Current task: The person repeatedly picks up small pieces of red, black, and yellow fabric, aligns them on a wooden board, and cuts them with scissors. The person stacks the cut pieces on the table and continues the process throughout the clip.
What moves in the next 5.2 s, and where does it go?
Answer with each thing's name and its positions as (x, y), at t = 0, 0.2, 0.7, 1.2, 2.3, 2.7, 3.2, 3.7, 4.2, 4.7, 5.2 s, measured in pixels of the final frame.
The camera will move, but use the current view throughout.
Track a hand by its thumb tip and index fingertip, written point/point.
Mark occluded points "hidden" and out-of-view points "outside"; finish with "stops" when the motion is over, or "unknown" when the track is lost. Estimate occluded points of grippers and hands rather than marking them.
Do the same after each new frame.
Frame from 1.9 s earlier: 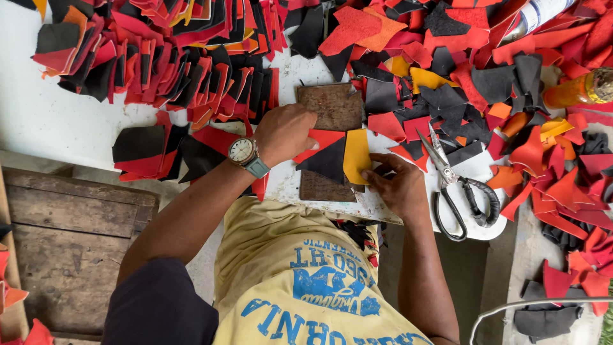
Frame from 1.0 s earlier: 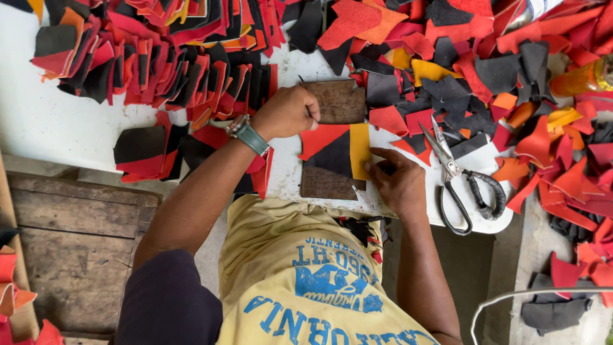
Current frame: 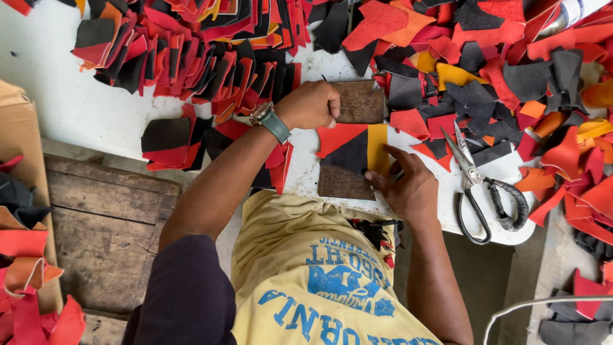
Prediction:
black-handled scissors: (474, 179) (474, 179) (474, 179) (480, 182) (416, 168) (414, 175) (416, 198) (415, 223) (472, 184) stops
yellow fabric piece: (377, 148) (375, 149) (376, 158) (375, 156) (452, 88) (455, 102) (440, 160) (431, 193) (394, 125) (405, 149) (380, 141)
left hand: (331, 127)/(331, 116) (349, 137)/(353, 130) (363, 150)/(372, 141) (388, 136)/(388, 138) (440, 115)/(464, 80) (441, 130)/(466, 87) (433, 182)/(454, 145) (426, 216)/(445, 182) (385, 132)/(391, 112) (397, 132)/(416, 113) (346, 161)/(358, 141)
right hand: (366, 177)/(387, 147) (364, 177)/(385, 149) (478, 217)/(509, 195) (480, 208)/(503, 192) (386, 186)/(389, 189) (385, 192)/(385, 202) (386, 214)/(386, 220) (389, 228)/(388, 232) (460, 209)/(487, 196) (421, 149)/(427, 138) (393, 151)/(398, 148)

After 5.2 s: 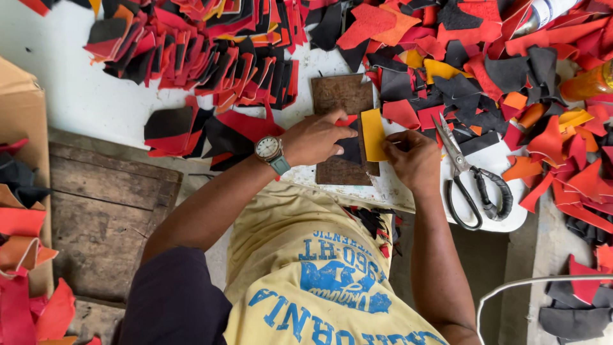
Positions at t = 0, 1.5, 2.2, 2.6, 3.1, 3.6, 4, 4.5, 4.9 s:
left hand: (341, 154)/(353, 135) (331, 155)/(355, 158) (318, 144)/(325, 122) (277, 135)/(279, 124) (293, 135)/(299, 123) (304, 132)/(305, 122) (302, 129)/(304, 119) (339, 137)/(338, 112) (354, 127)/(352, 117)
right hand: (387, 145)/(391, 142) (379, 152)/(385, 149) (383, 158)/(389, 151) (410, 159)/(410, 154) (413, 163)/(412, 158) (412, 165)/(411, 158) (408, 164)/(408, 159) (382, 156)/(390, 138) (386, 139)/(380, 112)

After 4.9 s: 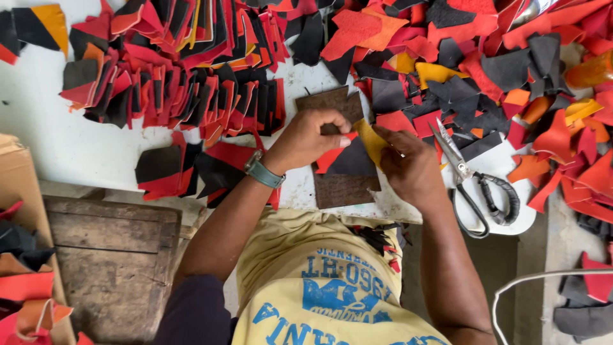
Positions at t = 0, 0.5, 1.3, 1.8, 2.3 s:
yellow fabric piece: (372, 141) (367, 155) (185, 161) (174, 170) hidden
red and black fabric piece: (345, 156) (352, 177) (171, 163) (161, 166) hidden
left hand: (348, 144)/(346, 133) (354, 161)/(343, 143) (175, 144)/(179, 130) (177, 78)/(161, 63) outside
right hand: (383, 155)/(374, 127) (378, 177)/(368, 155) (376, 176)/(380, 161) (380, 173)/(379, 163) (380, 187)/(380, 172)

